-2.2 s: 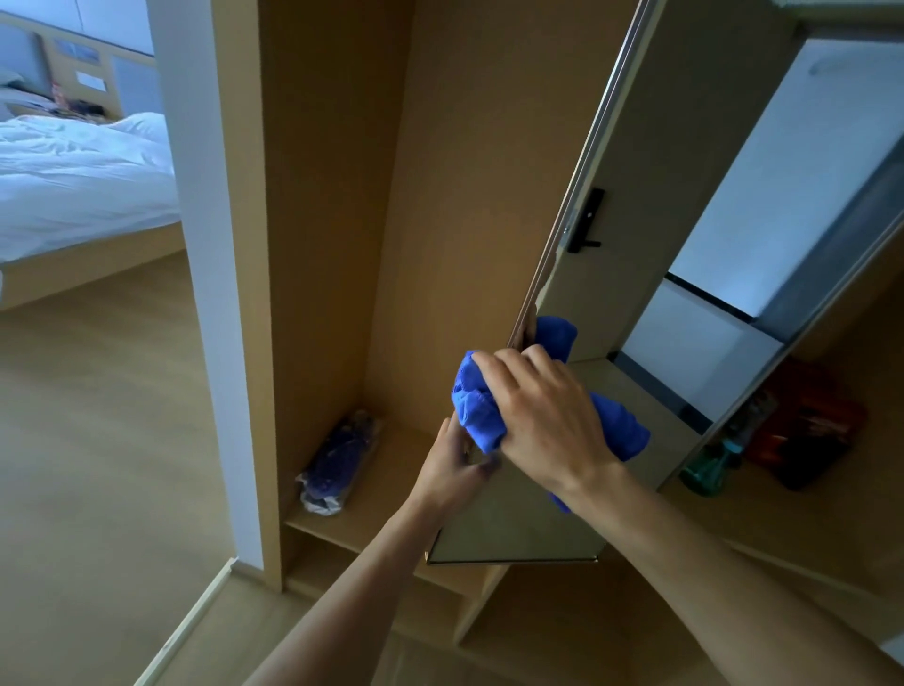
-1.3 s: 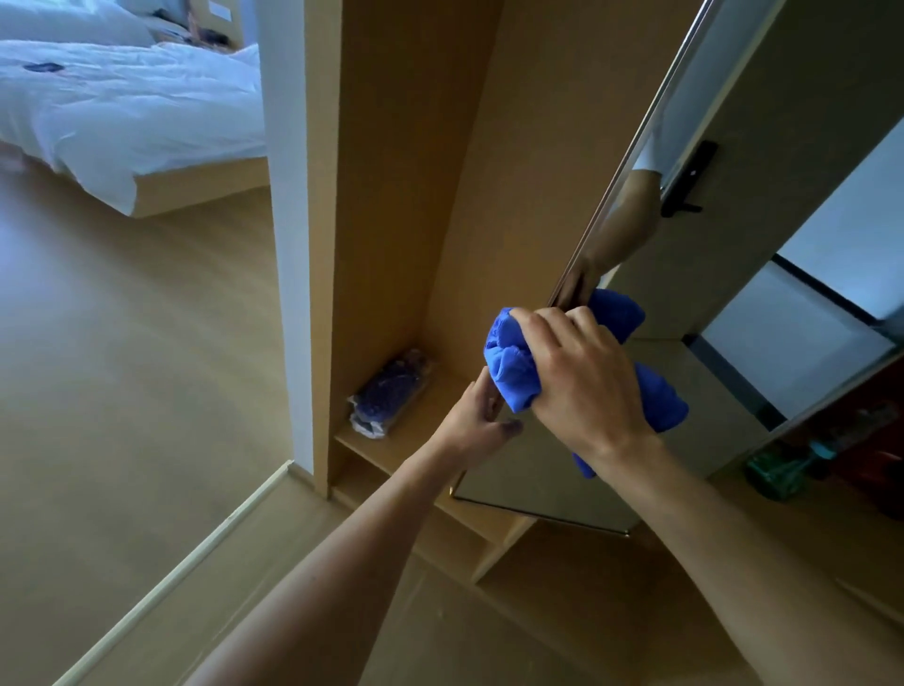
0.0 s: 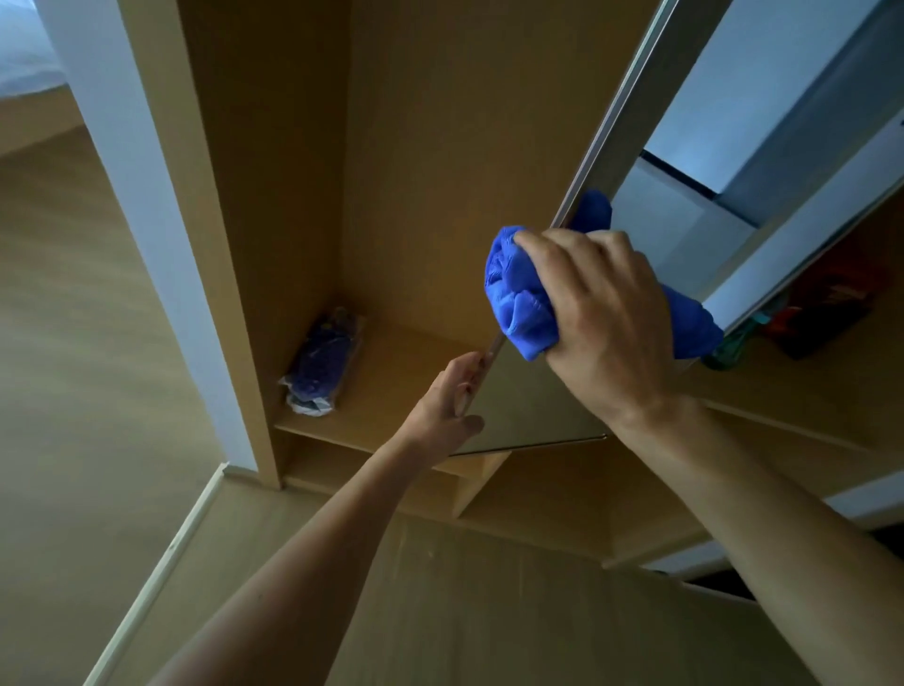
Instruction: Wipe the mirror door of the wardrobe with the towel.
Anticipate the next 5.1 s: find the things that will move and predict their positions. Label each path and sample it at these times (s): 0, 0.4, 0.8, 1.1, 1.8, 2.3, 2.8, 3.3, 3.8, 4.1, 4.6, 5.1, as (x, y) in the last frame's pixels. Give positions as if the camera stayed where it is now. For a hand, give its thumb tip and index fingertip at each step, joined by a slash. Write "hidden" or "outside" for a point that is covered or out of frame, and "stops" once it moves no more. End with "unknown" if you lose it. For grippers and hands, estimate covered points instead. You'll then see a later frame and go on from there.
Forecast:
blue towel: (530, 297) (482, 387) (478, 399) (492, 365) (473, 411) (487, 451) (464, 429) (476, 472) (473, 459) (479, 479) (470, 508) (460, 512)
framed wardrobe mirror door: (692, 212) (649, 246) (632, 270) (637, 275) (612, 294) (582, 324) (566, 344) (546, 358) (552, 366) (545, 373) (550, 367) (551, 363)
left hand: (478, 425)/(479, 358) (469, 430)/(474, 373) (449, 444)/(466, 388) (444, 440)/(463, 395) (416, 460)/(452, 409) (414, 445)/(451, 423) (418, 399)/(455, 417) (424, 409)/(455, 421) (418, 410)/(452, 426) (427, 418)/(452, 427) (434, 464)/(444, 429) (446, 472)/(444, 432)
right hand: (537, 298)/(531, 236) (496, 392)/(479, 345) (491, 405)/(476, 353) (502, 370)/(495, 318) (486, 417)/(474, 368) (468, 459)/(450, 417) (475, 425)/(467, 390) (449, 479)/(442, 441) (456, 458)/(453, 423) (444, 482)/(441, 446) (465, 502)/(457, 474) (464, 473)/(451, 482)

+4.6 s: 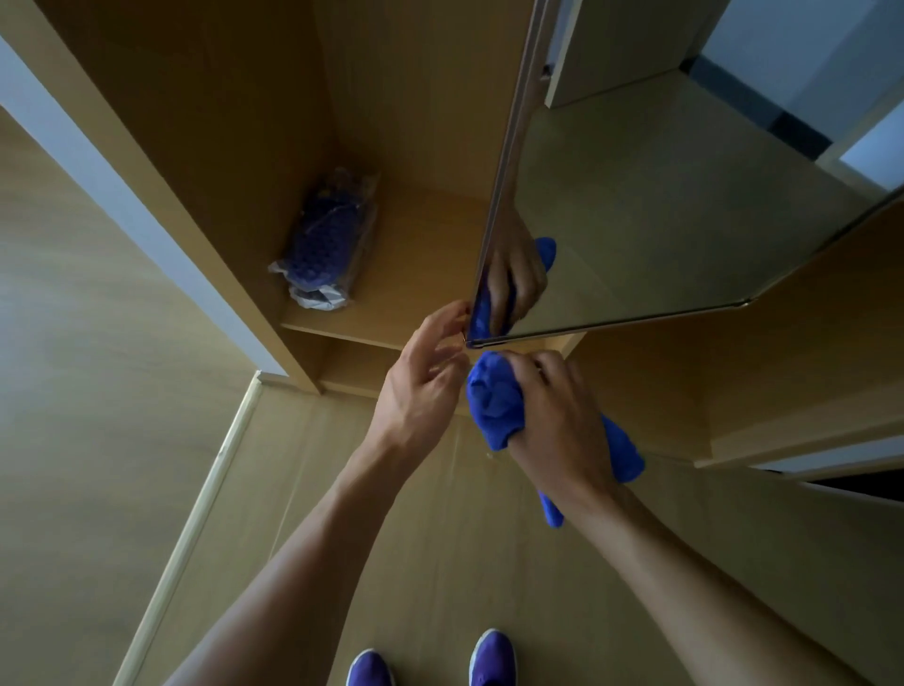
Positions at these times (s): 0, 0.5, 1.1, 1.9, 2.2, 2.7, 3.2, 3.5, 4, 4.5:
blue towel: (523, 421) (507, 426) (505, 402) (511, 371) (499, 379) (574, 374) (539, 391) (601, 376) (563, 383) (650, 368)
framed wardrobe mirror door: (671, 156) (669, 157) (649, 152) (664, 146) (668, 141) (655, 156) (647, 162) (645, 156) (629, 157) (611, 145)
left hand: (456, 358)/(470, 302) (478, 370)/(471, 307) (478, 346)/(482, 304) (475, 322)/(477, 277) (470, 326)/(471, 282) (496, 334)/(476, 293) (502, 345)/(485, 310) (502, 344)/(476, 310) (508, 338)/(476, 316) (511, 335)/(481, 322)
right hand: (513, 413)/(499, 372) (511, 369)/(492, 384) (520, 338)/(471, 345) (518, 323)/(492, 322) (511, 327)/(475, 334) (594, 331)/(577, 342) (545, 333)/(521, 342) (618, 325)/(601, 337) (579, 330)/(566, 339) (666, 322)/(649, 327)

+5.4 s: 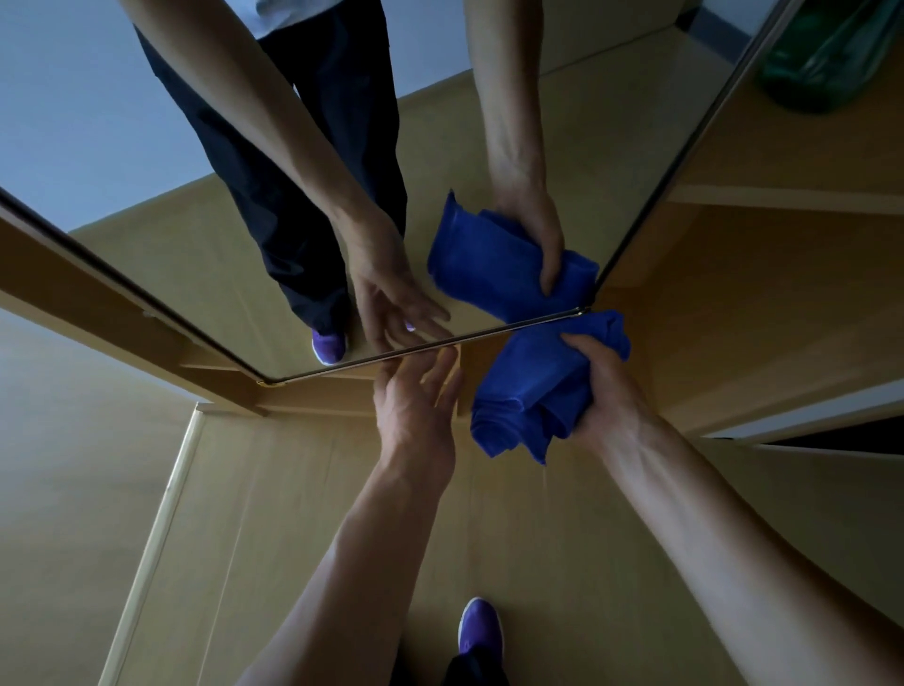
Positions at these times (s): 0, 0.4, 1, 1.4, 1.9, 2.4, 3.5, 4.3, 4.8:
blue towel: (537, 379) (583, 378) (609, 376) (631, 366) (675, 370) (642, 374) (633, 437) (794, 348) outside
framed wardrobe mirror door: (388, 170) (388, 164) (380, 155) (363, 54) outside outside outside hidden hidden
left hand: (436, 360)/(422, 343) (461, 355)/(472, 336) (452, 361)/(468, 342) (573, 386)/(568, 328) (799, 204)/(827, 158) (715, 191)/(752, 73) (797, 196)/(757, 178) unknown
right hand: (556, 335)/(535, 335) (589, 333)/(597, 326) (603, 326)/(623, 310) (623, 308)/(637, 300) (660, 278)/(677, 265) (631, 312)/(642, 286) (630, 373)/(638, 357) (821, 212)/(792, 232) outside

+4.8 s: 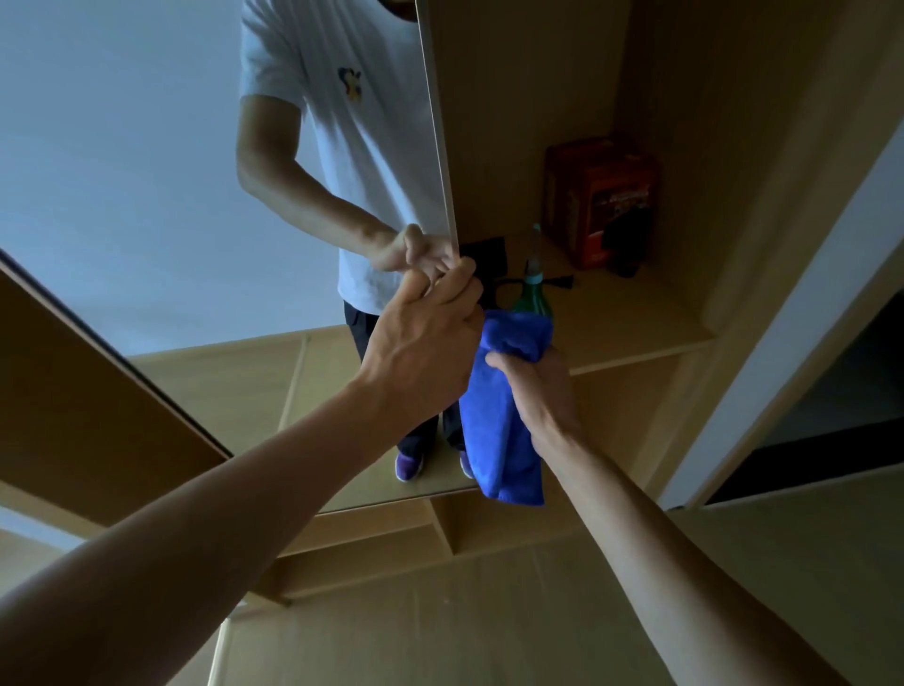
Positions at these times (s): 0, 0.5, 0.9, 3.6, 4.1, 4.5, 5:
blue towel: (504, 410) (509, 468) (505, 401) hidden (495, 280) (495, 232) (494, 157)
framed wardrobe mirror door: (268, 233) (234, 206) (227, 197) (113, 65) (53, 6) outside outside
left hand: (458, 333)/(452, 306) (453, 328)/(455, 299) (447, 332)/(471, 281) (437, 76)/(438, 87) outside outside outside
right hand: (490, 358)/(497, 361) (492, 416)/(497, 415) (489, 346)/(492, 346) unknown

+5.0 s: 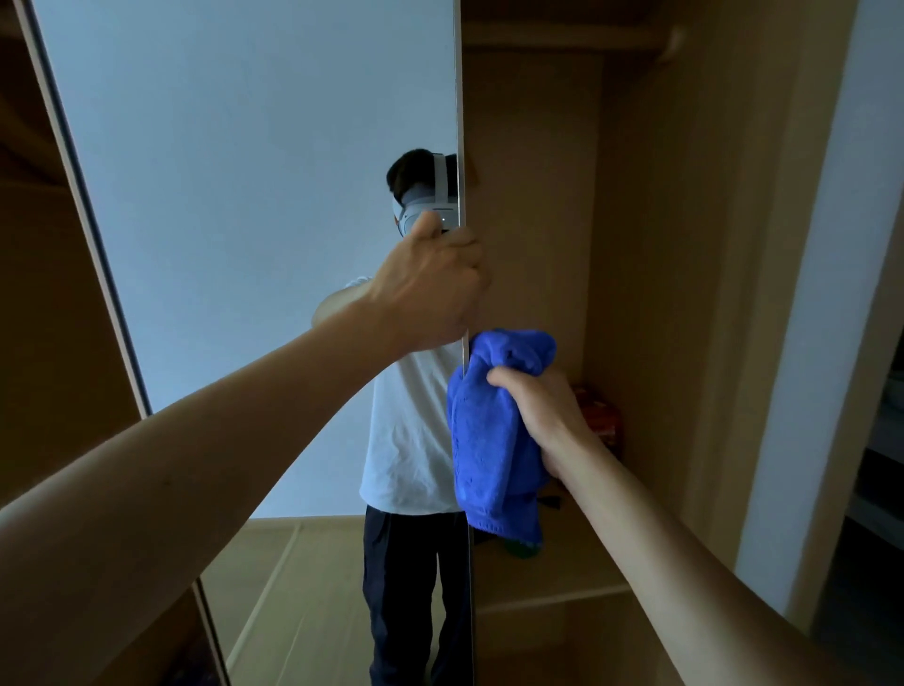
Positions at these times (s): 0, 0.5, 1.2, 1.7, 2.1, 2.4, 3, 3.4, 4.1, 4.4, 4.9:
blue towel: (500, 431) (501, 440) (505, 440) (497, 327) (504, 378) (502, 384) (497, 337) (495, 361) (504, 286) (502, 259) (501, 180)
framed wardrobe mirror door: (282, 332) (283, 322) (269, 302) (270, 294) (268, 288) (266, 270) (261, 256) (262, 255) (263, 243) (263, 235) (264, 226)
left hand: (461, 283)/(463, 299) (454, 278)/(456, 291) (459, 220)/(456, 234) (453, 218)/(450, 232) (454, 186)/(464, 192) (452, 190)/(458, 195) (458, 143)/(471, 133) (458, 141)/(470, 131) (456, 82)/(469, 78) (455, 39)/(474, 34) (447, 9)/(475, 8)
right hand: (489, 378)/(489, 378) (487, 381)/(487, 390) (487, 382)/(489, 392) (487, 263)/(487, 275) (485, 318)/(486, 331) (484, 325)/(487, 338) (484, 273)/(492, 272) (487, 297)/(489, 307) (481, 226)/(482, 241) (481, 200)/(486, 211) (488, 119)/(484, 130)

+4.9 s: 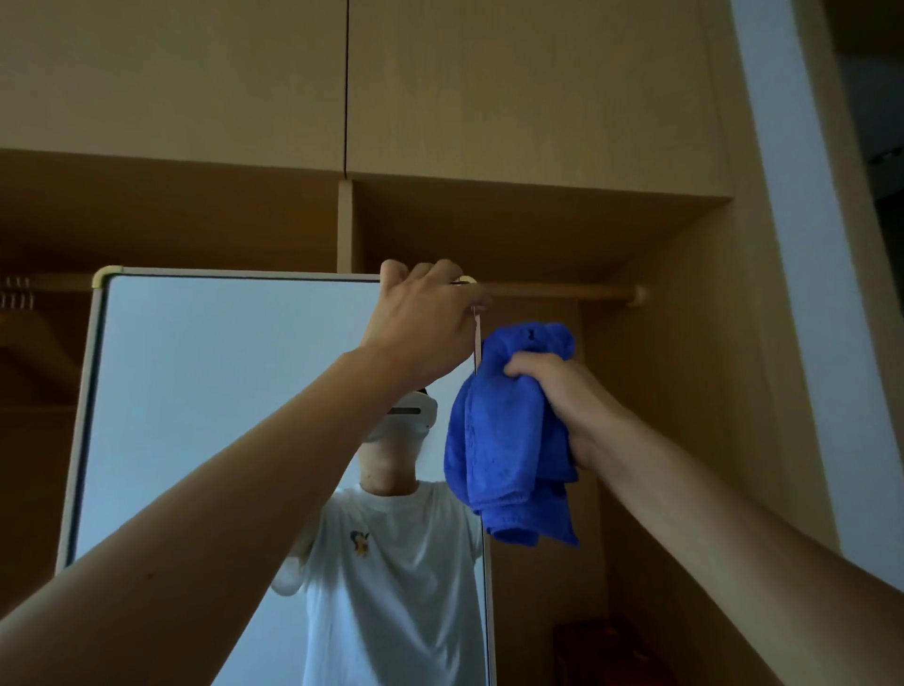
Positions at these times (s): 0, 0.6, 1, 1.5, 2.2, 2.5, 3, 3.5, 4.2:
blue towel: (520, 429) (510, 368) (521, 442) (511, 359) (526, 302) (494, 301) (448, 306) (392, 305) (374, 308)
framed wardrobe mirror door: (275, 481) (278, 479) (285, 476) (288, 478) (278, 447) (272, 448) (268, 450) (273, 457) (255, 461)
left hand: (469, 299)/(490, 295) (451, 289)/(476, 260) (443, 288)/(473, 258) (438, 289)/(468, 249) (397, 266)/(416, 252) (352, 272)/(368, 270) (310, 264)/(319, 282) (232, 260)/(266, 258) (121, 257)/(138, 207)
right hand: (505, 377)/(500, 383) (494, 316)/(498, 318) (503, 385)/(501, 392) (491, 308)/(501, 307) (472, 269)/(485, 269) (442, 271)/(466, 267) (391, 264)/(413, 255) (331, 260)/(357, 255) (312, 257)/(341, 249)

